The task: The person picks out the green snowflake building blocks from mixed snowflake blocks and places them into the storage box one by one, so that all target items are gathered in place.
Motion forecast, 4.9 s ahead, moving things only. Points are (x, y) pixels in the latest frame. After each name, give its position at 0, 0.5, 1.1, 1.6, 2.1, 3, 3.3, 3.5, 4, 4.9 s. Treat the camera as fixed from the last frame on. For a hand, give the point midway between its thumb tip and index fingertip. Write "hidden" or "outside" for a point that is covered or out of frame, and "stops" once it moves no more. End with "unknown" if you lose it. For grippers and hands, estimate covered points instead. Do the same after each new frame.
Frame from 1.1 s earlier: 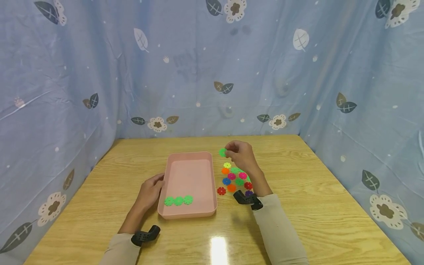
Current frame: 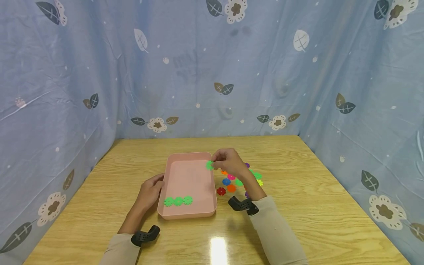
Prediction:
green snowflake block: (210, 166) (202, 179) (197, 192) (198, 195) (198, 197) stops
right hand: (212, 164) (203, 177) (199, 189) (200, 193) (200, 195) (202, 199) (201, 198) (201, 196) (206, 178) (228, 167)

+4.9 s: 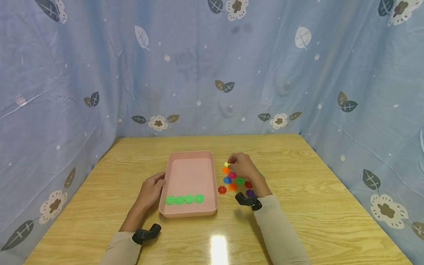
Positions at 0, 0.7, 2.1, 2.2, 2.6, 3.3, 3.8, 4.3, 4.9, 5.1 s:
green snowflake block: hidden (234, 169) (232, 164) (231, 164) (229, 162) (218, 167) (210, 175) (207, 185) (209, 191) (209, 193)
right hand: (229, 165) (236, 168) (234, 163) (233, 163) (231, 161) (220, 165) (211, 174) (207, 183) (209, 190) (209, 193)

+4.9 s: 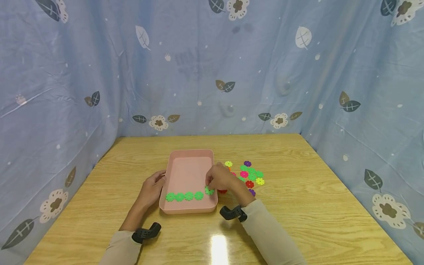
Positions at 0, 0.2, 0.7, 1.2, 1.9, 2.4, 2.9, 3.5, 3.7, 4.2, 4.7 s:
right hand: (210, 190) (209, 192) (209, 195) (208, 195) (209, 192) (213, 176) (237, 162) (245, 164) stops

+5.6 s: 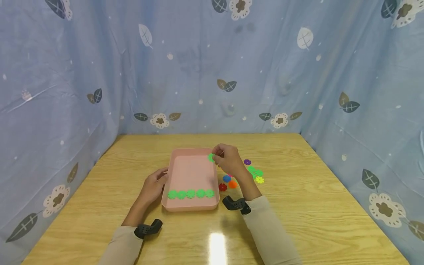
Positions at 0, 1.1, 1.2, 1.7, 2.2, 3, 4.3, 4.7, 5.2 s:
green snowflake block: (212, 158) (187, 180) (186, 181) (179, 185) (174, 187) stops
right hand: (212, 156) (189, 178) (187, 181) (183, 185) (178, 187) (178, 185) (213, 167) (228, 166) (240, 173)

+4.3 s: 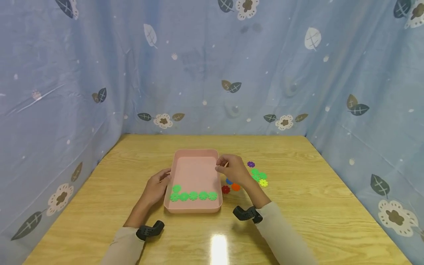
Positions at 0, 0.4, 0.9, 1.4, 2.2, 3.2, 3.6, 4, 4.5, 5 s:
green snowflake block: (244, 182) (244, 182) (244, 182) (244, 182) (243, 183) (214, 172) (198, 173) (190, 180) (189, 186) (187, 188)
right hand: (217, 168) (232, 168) (244, 175) (248, 184) (246, 184) (215, 171) (200, 171) (192, 179) (191, 186) (191, 190)

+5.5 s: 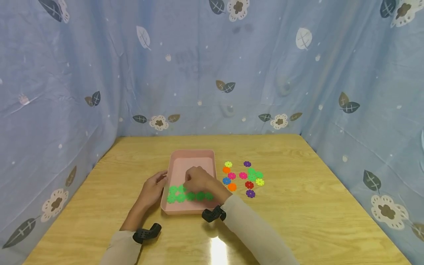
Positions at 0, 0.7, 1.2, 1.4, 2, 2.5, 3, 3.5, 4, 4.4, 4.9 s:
green snowflake block: (251, 172) (251, 172) (251, 172) (251, 172) (251, 172) (251, 172) (251, 172) (250, 171) (251, 170) (250, 166) (233, 159)
right hand: (187, 187) (196, 174) (212, 167) (217, 167) (236, 162) (249, 164) (253, 172) (253, 173) (253, 171) (252, 165) (233, 158)

